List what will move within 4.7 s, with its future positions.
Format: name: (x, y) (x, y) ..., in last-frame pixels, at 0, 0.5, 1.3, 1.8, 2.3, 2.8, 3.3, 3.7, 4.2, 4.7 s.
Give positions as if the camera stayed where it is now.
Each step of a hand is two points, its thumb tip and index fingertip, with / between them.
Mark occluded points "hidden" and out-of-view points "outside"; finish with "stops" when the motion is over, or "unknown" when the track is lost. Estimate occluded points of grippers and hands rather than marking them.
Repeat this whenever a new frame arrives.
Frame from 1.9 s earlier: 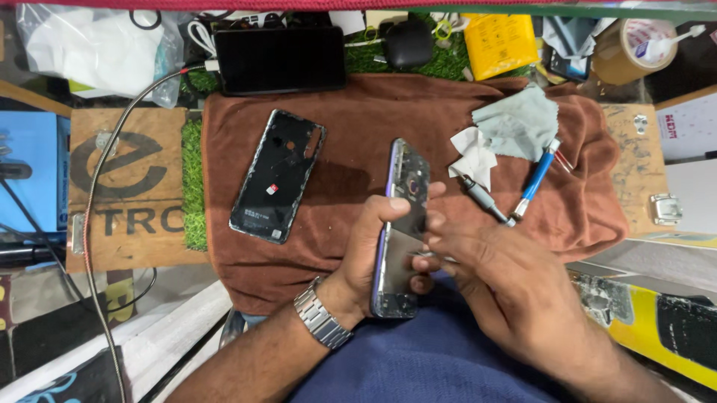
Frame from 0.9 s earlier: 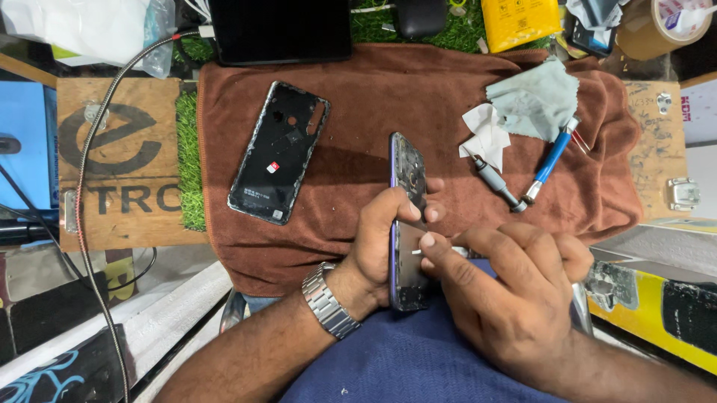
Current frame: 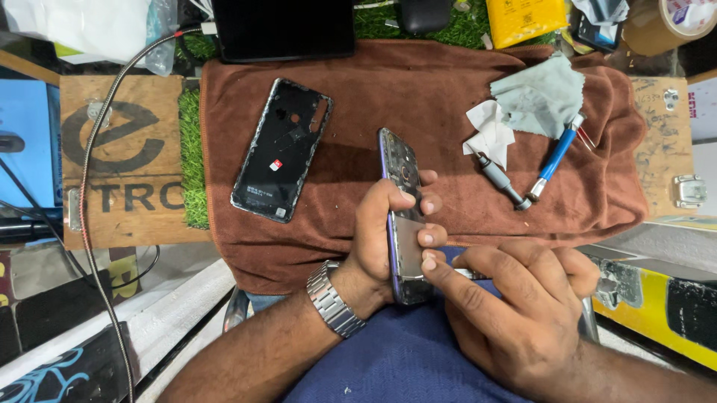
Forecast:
purple phone without back cover: (403, 217) (403, 209) (387, 200) (388, 200) (401, 204) (403, 207) (404, 209) (402, 212) (403, 209) (403, 205)
silver utility knife: (468, 273) (468, 265) (459, 277) (458, 276) (450, 261) (446, 270) (434, 270) (441, 262) (445, 277) (447, 272)
left hand: (403, 191)/(429, 177) (402, 189)/(431, 168) (384, 178)/(414, 158) (382, 178)/(421, 157) (388, 178)/(446, 167) (391, 179)/(446, 176) (396, 181)/(448, 177) (391, 183)/(446, 182) (395, 181)/(449, 178) (400, 177)/(443, 176)
right hand: (452, 291)/(433, 260) (444, 280)/(430, 250) (439, 293)/(422, 270) (435, 291)/(418, 270) (417, 278)/(403, 252) (419, 281)/(404, 266) (419, 280)/(407, 264) (419, 279)/(406, 261) (420, 289)/(406, 273) (430, 280)/(410, 264)

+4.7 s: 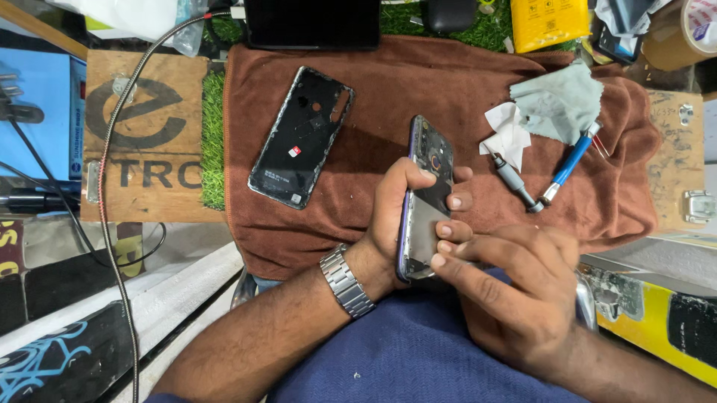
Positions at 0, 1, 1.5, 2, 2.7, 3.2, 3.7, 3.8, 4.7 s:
purple phone without back cover: (426, 199) (434, 209) (433, 208) (431, 209) (427, 205) (427, 200) (384, 177) (373, 155) (445, 229)
silver utility knife: (470, 266) (475, 262) (467, 267) (475, 268) (486, 261) (445, 294) (501, 315) (500, 257) (489, 247)
left hand: (425, 171)/(467, 173) (436, 181)/(482, 186) (437, 182)/(477, 184) (436, 184)/(470, 184) (436, 180)/(460, 179) (427, 170)/(471, 173) (392, 157)/(387, 130) (408, 174)/(356, 103) (433, 194)/(488, 168)
right hand: (451, 274)/(436, 256) (451, 272)/(443, 251) (451, 277)/(440, 253) (458, 281)/(443, 258) (462, 274)/(446, 247) (430, 313)/(428, 217) (456, 301)/(441, 271) (477, 264)/(481, 220) (476, 260)/(464, 232)

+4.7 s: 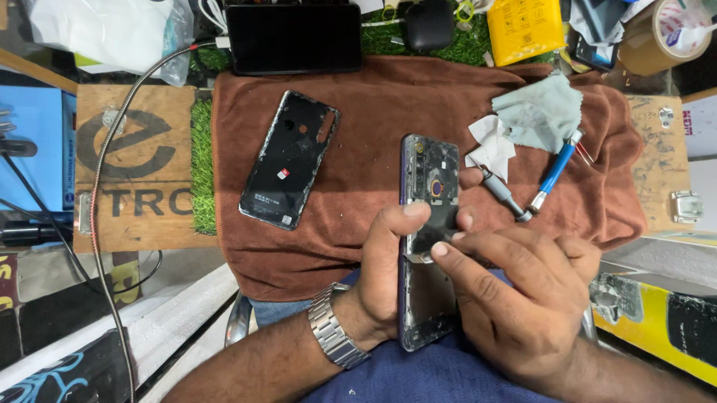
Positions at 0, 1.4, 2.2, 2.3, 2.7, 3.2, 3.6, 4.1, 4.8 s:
purple phone without back cover: (429, 241) (431, 243) (431, 243) (431, 239) (430, 240) (427, 244) (426, 244) (427, 247) (408, 223)
silver utility knife: (470, 257) (466, 270) (464, 270) (464, 272) (466, 260) (498, 258) (491, 253) (471, 275) (463, 277)
left hand: (413, 208)/(468, 179) (429, 220)/(468, 201) (432, 219)/(469, 204) (430, 215)/(469, 200) (432, 216)/(468, 202) (432, 225)/(458, 205) (433, 222)/(457, 204) (434, 221)/(455, 205) (407, 197)/(431, 184)
right hand: (460, 270)/(444, 244) (458, 274)/(449, 255) (451, 271)/(446, 257) (450, 270)/(446, 259) (452, 261)/(450, 253) (470, 261)/(459, 243) (463, 255)/(458, 237) (468, 276)/(454, 260) (472, 279)/(468, 269)

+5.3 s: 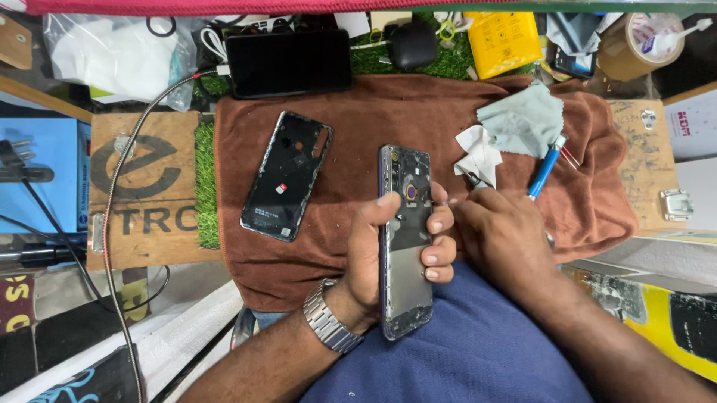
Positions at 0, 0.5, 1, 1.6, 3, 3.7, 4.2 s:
purple phone without back cover: (406, 241) (404, 263) (387, 274) (392, 283) (413, 249) (418, 265) (416, 264)
silver utility knife: (499, 213) (525, 226) (435, 250) (440, 259) (494, 200) (445, 258) (443, 270)
left hand: (387, 194)/(440, 195) (378, 201)/(428, 160) (343, 180)/(377, 203) (362, 183)/(380, 207) (347, 173)/(440, 150) (365, 184)/(444, 164) (380, 179)/(445, 164)
right hand: (461, 221)/(454, 204) (515, 225)/(510, 212) (427, 259)/(411, 239) (428, 274)/(404, 249) (494, 220)/(493, 182) (444, 265)/(435, 243) (436, 277)/(421, 258)

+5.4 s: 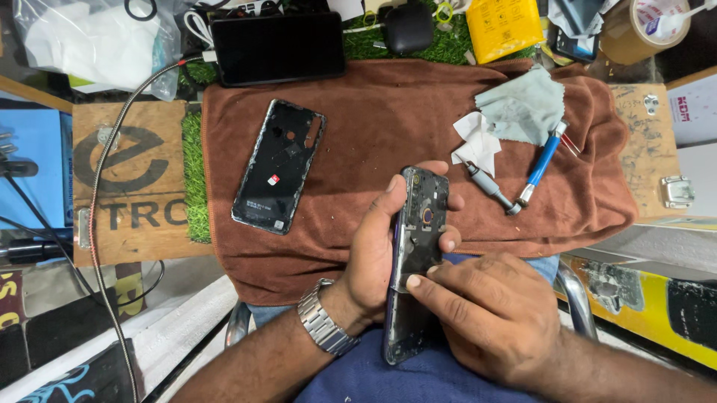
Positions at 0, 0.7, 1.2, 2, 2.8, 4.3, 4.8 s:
purple phone without back cover: (416, 264) (410, 258) (401, 248) (409, 274) (397, 245) (403, 228) (402, 234)
silver utility knife: (443, 293) (467, 387) (493, 294) (555, 215) (496, 215) (422, 267) (421, 286)
left hand: (390, 176)/(439, 166) (381, 171)/(430, 163) (369, 166)/(417, 161) (352, 177)/(447, 169) (316, 226)/(352, 167) (393, 205)/(449, 188) (391, 230)/(438, 203)
right hand: (433, 307)/(411, 284) (430, 370)/(387, 333) (461, 293)/(459, 261) (555, 238)/(569, 163) (495, 228)/(479, 206) (423, 279)/(412, 254) (428, 297)/(404, 270)

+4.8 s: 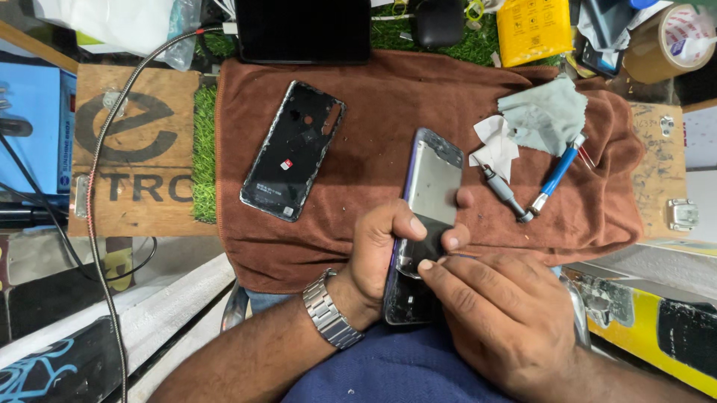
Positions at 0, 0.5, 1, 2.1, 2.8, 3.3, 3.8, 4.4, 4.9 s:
purple phone without back cover: (423, 227) (431, 237) (429, 242) (430, 240) (429, 237) stops
left hand: (414, 222)/(463, 200) (429, 233)/(470, 215) (433, 234)/(462, 217) (433, 231)/(465, 222) (431, 224)/(465, 220) (429, 219)/(464, 215) (428, 219)/(459, 219) stops
right hand: (447, 293)/(429, 265) (455, 279)/(453, 261) (460, 308)/(441, 272) (451, 286)/(447, 267) (447, 294)/(438, 276) (445, 279)/(443, 260) (443, 305)/(432, 280) (443, 287)/(441, 268) (445, 281)/(444, 263)

